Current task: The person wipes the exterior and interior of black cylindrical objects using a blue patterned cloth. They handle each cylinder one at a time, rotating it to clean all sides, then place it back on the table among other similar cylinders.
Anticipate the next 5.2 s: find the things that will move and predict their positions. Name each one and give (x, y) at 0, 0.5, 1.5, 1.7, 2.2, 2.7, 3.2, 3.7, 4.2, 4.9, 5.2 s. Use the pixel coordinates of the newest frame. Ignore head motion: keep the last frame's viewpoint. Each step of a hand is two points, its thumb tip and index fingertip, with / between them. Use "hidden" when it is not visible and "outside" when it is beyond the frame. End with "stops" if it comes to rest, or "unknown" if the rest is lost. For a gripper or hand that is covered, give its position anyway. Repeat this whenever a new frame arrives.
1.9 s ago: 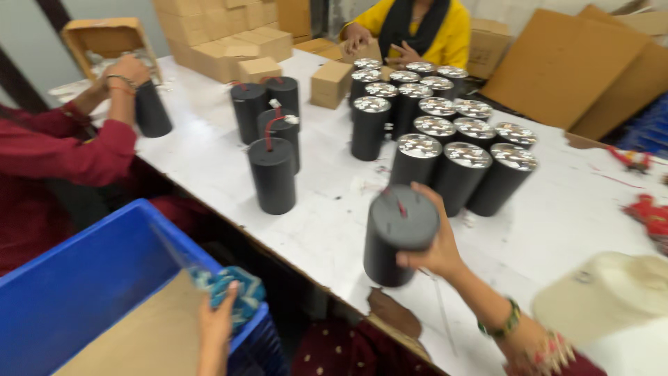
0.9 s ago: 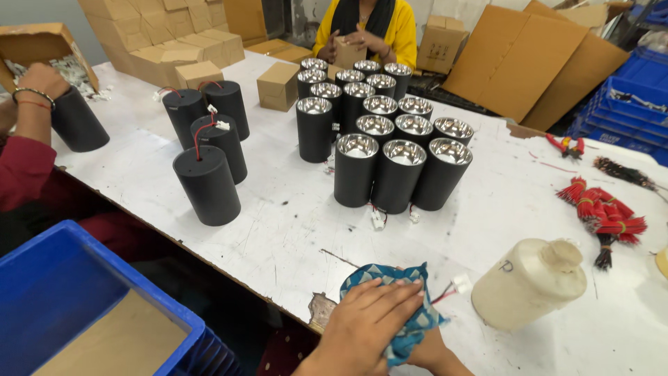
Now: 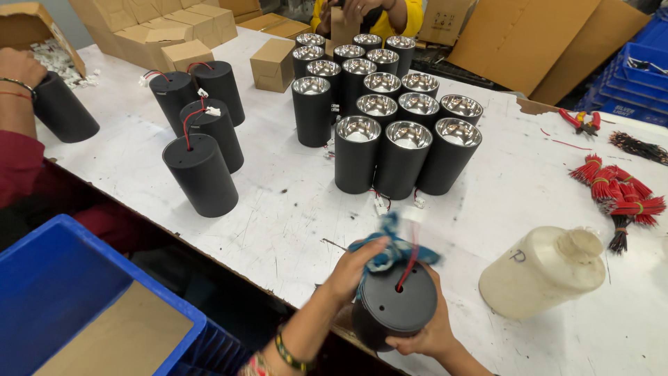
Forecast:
blue patterned cloth: (390, 247) (398, 341) (321, 361) (369, 375) (379, 274) outside outside (407, 319) outside outside (318, 375)
black cylindrical light fixture: (395, 306) (406, 293) (388, 340) (402, 325) (390, 337) (410, 345) (407, 344) (395, 371) (406, 348) outside outside
left hand: (385, 250)/(404, 253) (406, 357)/(397, 317) (333, 355)/(345, 333) outside/(375, 339) (389, 295)/(390, 277) (342, 370)/(367, 359) outside/(383, 363) (411, 344)/(423, 311) (371, 375)/(377, 336) outside outside/(350, 366)
right hand: (392, 340)/(414, 268) (437, 303)/(404, 283) (447, 337)/(396, 291) (446, 322)/(397, 299) (438, 318)/(399, 293) (467, 336)/(400, 297) (464, 340)/(405, 299) (453, 334)/(409, 302) (467, 330)/(408, 299) outside/(424, 314) outside/(431, 314)

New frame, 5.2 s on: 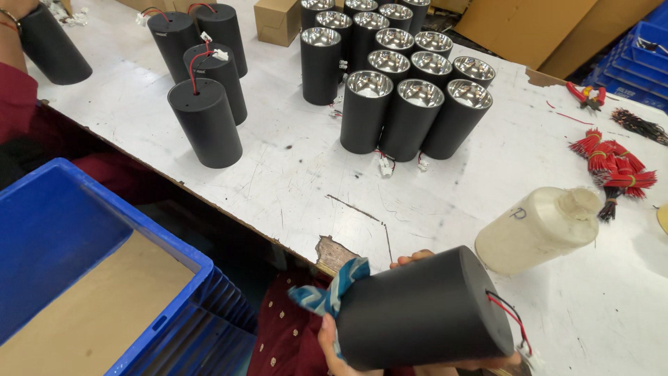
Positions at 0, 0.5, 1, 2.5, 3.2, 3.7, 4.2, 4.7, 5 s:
blue patterned cloth: (330, 292) (335, 308) (353, 260) (364, 298) (289, 288) (379, 301) (377, 248) (333, 215) (367, 188)
black cylindrical light fixture: (423, 310) (422, 303) (410, 259) (416, 262) (410, 252) (399, 264) (399, 231) (401, 230) (393, 238)
left hand: (351, 307)/(358, 288) (352, 292)/(375, 284) (379, 287)/(348, 254) (364, 322)/(372, 283) (287, 303)/(287, 279) (366, 317)/(368, 282) (376, 263)/(369, 232) (345, 214)/(343, 201) (354, 203)/(356, 194)
right hand: (502, 307)/(435, 244) (511, 329)/(446, 250) (465, 269)/(430, 237) (474, 261)/(433, 233) (458, 257)/(417, 235) (405, 261)/(372, 251) (411, 275)/(370, 273) (390, 273)/(443, 234) (364, 263)/(415, 227)

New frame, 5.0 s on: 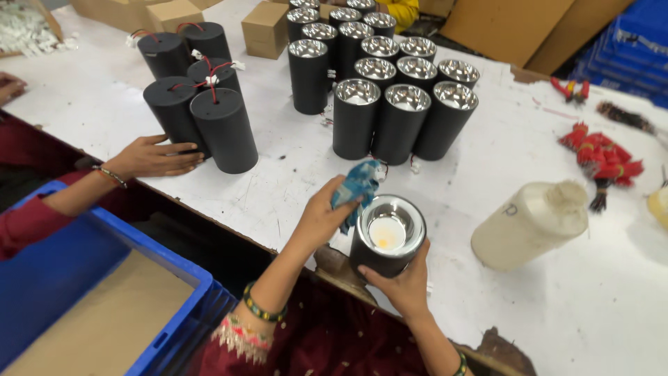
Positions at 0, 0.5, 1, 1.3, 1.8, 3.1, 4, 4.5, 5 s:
blue patterned cloth: (358, 190) (259, 190) (278, 191) (278, 190) (279, 192) (366, 243) (376, 301) (371, 330) (351, 352)
black cylindrical light fixture: (386, 238) (354, 206) (299, 87) (297, 73) (298, 87) stops
black cylindrical light fixture: (224, 131) (224, 131) (224, 131) (224, 131) (224, 121) (407, 243) (424, 268) (436, 275) (397, 293)
left hand: (347, 206)/(348, 196) (277, 187)/(274, 186) (278, 198)/(269, 192) (282, 196)/(273, 192) (280, 195)/(271, 189) (344, 266)/(344, 249) (414, 362)/(391, 313) (376, 356)/(387, 333) (350, 312)/(374, 296)
right hand: (359, 265)/(407, 227) (341, 231)/(372, 186) (281, 105)/(322, 81) (279, 92)/(319, 70) (208, 120)/(232, 71) (462, 249)/(432, 234) (494, 271)/(457, 239) (507, 275)/(466, 231) (462, 275)/(424, 255)

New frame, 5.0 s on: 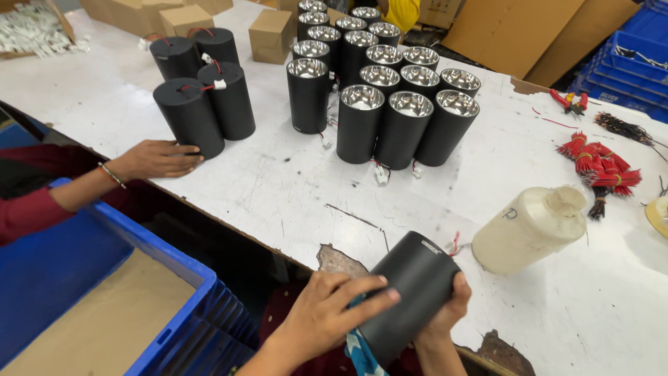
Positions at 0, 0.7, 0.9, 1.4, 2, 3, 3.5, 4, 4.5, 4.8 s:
blue patterned cloth: (361, 353) (361, 373) (319, 344) (367, 307) (382, 249) (377, 305) (389, 285) (397, 323) (389, 341) (341, 345)
black cylindrical light fixture: (405, 296) (428, 307) (430, 300) (368, 349) (375, 336) (377, 328) (371, 347) (388, 293) (397, 292) (394, 333)
left hand: (359, 314)/(383, 297) (323, 298)/(309, 263) (309, 298)/(295, 264) (378, 313)/(374, 251) (367, 318)/(354, 300) (363, 327)/(369, 306) (370, 305)/(378, 301) (381, 349)/(394, 312) (380, 361)/(379, 323) (358, 351)/(379, 325)
right hand: (470, 276)/(431, 257) (522, 320)/(475, 253) (511, 311)/(477, 254) (408, 319)/(386, 279) (415, 316)/(397, 269) (379, 347)/(393, 263) (387, 358)/(390, 273) (401, 283)/(396, 260) (441, 284)/(421, 256) (461, 290)/(409, 253)

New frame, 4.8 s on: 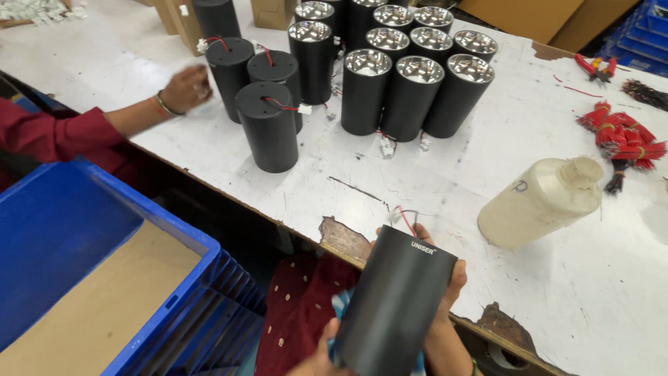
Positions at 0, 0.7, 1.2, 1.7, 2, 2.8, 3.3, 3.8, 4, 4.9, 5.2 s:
blue patterned cloth: (342, 311) (350, 284) (332, 243) (323, 285) (339, 280) (351, 263) (333, 190) (346, 193) (348, 189) (358, 189) (314, 197)
black cylindrical light fixture: (395, 301) (391, 272) (367, 305) (389, 266) (403, 238) (417, 185) (450, 139) (449, 77) (445, 58) (410, 7) (410, 7)
black cylindrical light fixture: (458, 96) (458, 96) (458, 96) (458, 96) (458, 96) (458, 96) (458, 96) (442, 33) (448, 20) outside outside
left hand: (358, 316)/(380, 293) (386, 347)/(368, 272) (343, 265)/(356, 251) (334, 289)/(343, 278) (345, 288)/(350, 278) (339, 241)/(348, 249) (326, 187)/(336, 190) (349, 190)/(347, 200) (353, 185)/(352, 200) (355, 192)/(353, 200) (330, 192)/(329, 193)
right hand: (463, 260)/(412, 223) (443, 250)/(396, 236) (410, 281)/(371, 266) (436, 242)/(389, 230) (430, 233)/(393, 220) (415, 234)/(469, 205) (424, 153)/(484, 132) (433, 99)/(483, 85) (435, 89)/(478, 76) (449, 64)/(450, 55) (323, 87)/(323, 65)

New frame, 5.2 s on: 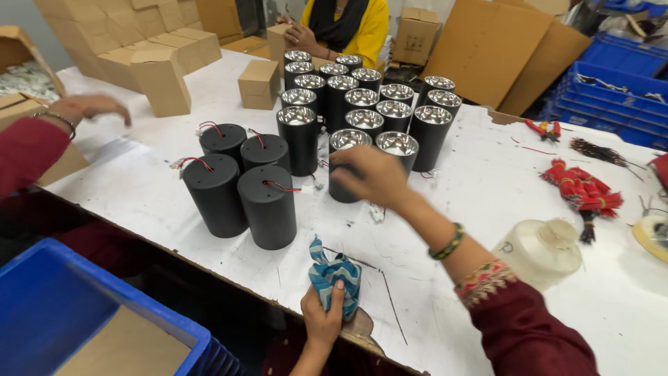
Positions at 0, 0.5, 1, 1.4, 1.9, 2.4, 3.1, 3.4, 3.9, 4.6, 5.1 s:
blue patterned cloth: (335, 278) (368, 288) (378, 292) (341, 276) (393, 225) (461, 286) (508, 301) (512, 331) (465, 289) (433, 276) (443, 329)
black cylindrical light fixture: (268, 207) (281, 200) (359, 210) (436, 267) (428, 277) (449, 294) (426, 278) (419, 273) (473, 309) (459, 308) (468, 309)
left hand: (351, 273)/(349, 272) (378, 311)/(364, 311) (374, 300)/(362, 285) (346, 279)/(344, 274) (408, 242)/(374, 216) (469, 283)/(470, 265) (502, 312)/(496, 285) (472, 344)/(477, 343) (466, 276)/(469, 275) (410, 261)/(417, 258) (450, 349)/(432, 313)
right hand: (343, 172)/(343, 153) (281, 235)/(292, 181) (349, 247)/(370, 204) (426, 310)/(447, 254) (430, 328)/(438, 271) (433, 334)/(447, 278) (447, 352)/(451, 295) (449, 350)/(452, 293) (449, 340)/(455, 287) (442, 360)/(440, 300) (498, 307)/(455, 288)

